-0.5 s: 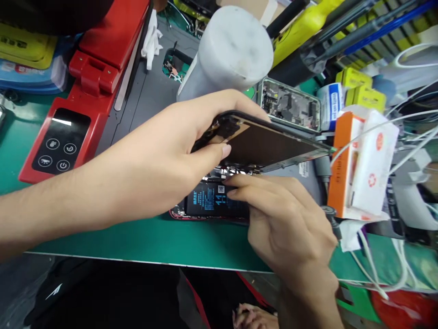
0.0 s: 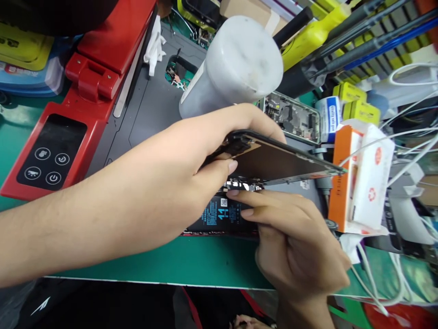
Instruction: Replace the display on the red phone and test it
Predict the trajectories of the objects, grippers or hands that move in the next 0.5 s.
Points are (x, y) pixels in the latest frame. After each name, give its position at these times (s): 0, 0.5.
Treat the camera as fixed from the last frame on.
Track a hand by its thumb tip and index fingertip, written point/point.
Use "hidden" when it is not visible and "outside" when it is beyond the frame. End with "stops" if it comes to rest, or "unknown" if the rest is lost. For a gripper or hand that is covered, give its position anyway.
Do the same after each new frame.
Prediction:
left hand: (251, 159)/(298, 158) (239, 162)/(291, 157)

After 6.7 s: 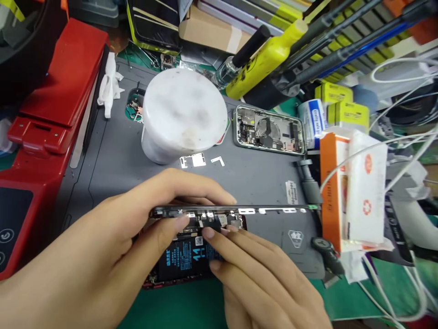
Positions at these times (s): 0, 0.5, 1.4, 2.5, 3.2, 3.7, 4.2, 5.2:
black phone display panel: (231, 211) (230, 211) (229, 210) (235, 229) (244, 224) (243, 222) (243, 223) (236, 220)
left hand: (191, 225)/(238, 200) (189, 219)/(236, 199) (186, 220)/(225, 199) (186, 234)/(226, 221) (178, 231)/(221, 207) (177, 230)/(219, 207) (177, 230)/(222, 200) (173, 232)/(217, 196)
right hand: (226, 267)/(208, 266) (222, 256)/(202, 252) (228, 267)/(203, 258) (214, 272)/(193, 262) (214, 271)/(198, 266) unknown

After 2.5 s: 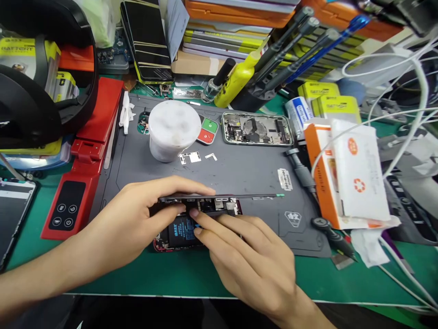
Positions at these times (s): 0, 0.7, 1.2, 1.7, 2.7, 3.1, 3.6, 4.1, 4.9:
left hand: (186, 205)/(213, 194) (182, 207)/(208, 184) (182, 206)/(207, 184) (182, 207)/(208, 178) (178, 207)/(204, 177) (179, 206)/(205, 176) (183, 199)/(208, 186) (182, 208)/(204, 190) (175, 208)/(205, 174)

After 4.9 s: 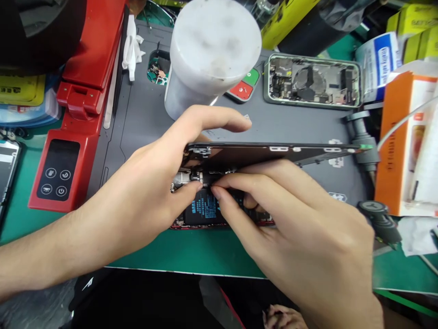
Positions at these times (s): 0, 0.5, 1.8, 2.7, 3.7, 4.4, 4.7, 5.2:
left hand: (192, 179)/(247, 129) (193, 181)/(251, 103) (195, 183)/(246, 133) (200, 182)/(241, 107) (199, 180)/(239, 101) (204, 181)/(238, 103) (201, 180)/(239, 100) (190, 166)/(241, 139)
right hand: (222, 185)/(215, 185) (222, 185)/(218, 187) (223, 185)/(219, 188) (223, 184)/(218, 186) (240, 205)/(214, 193) (233, 194)/(222, 192) (231, 186)/(219, 181) (222, 184)/(214, 186)

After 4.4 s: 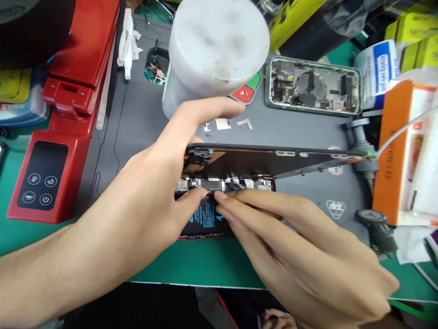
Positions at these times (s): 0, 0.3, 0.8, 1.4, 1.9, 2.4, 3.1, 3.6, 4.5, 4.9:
left hand: (203, 189)/(241, 108) (200, 188)/(242, 105) (189, 173)/(244, 147) (196, 179)/(239, 142) (192, 186)/(243, 115) (192, 186)/(240, 109) (195, 180)/(238, 110) (198, 178)/(235, 111) (199, 176)/(236, 109) (195, 179)/(233, 113)
right hand: (232, 203)/(222, 200) (230, 195)/(218, 190) (221, 192)/(213, 194) (221, 193)/(215, 196) (221, 193)/(214, 196) (223, 193)/(215, 197) (239, 213)/(218, 206) (234, 209)/(219, 198) unknown

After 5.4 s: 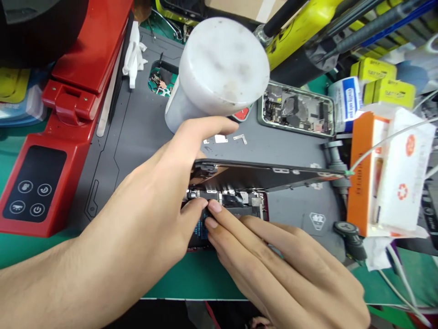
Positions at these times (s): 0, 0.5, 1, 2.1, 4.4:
right hand: (231, 239)/(210, 226) (240, 237)/(215, 229) unknown

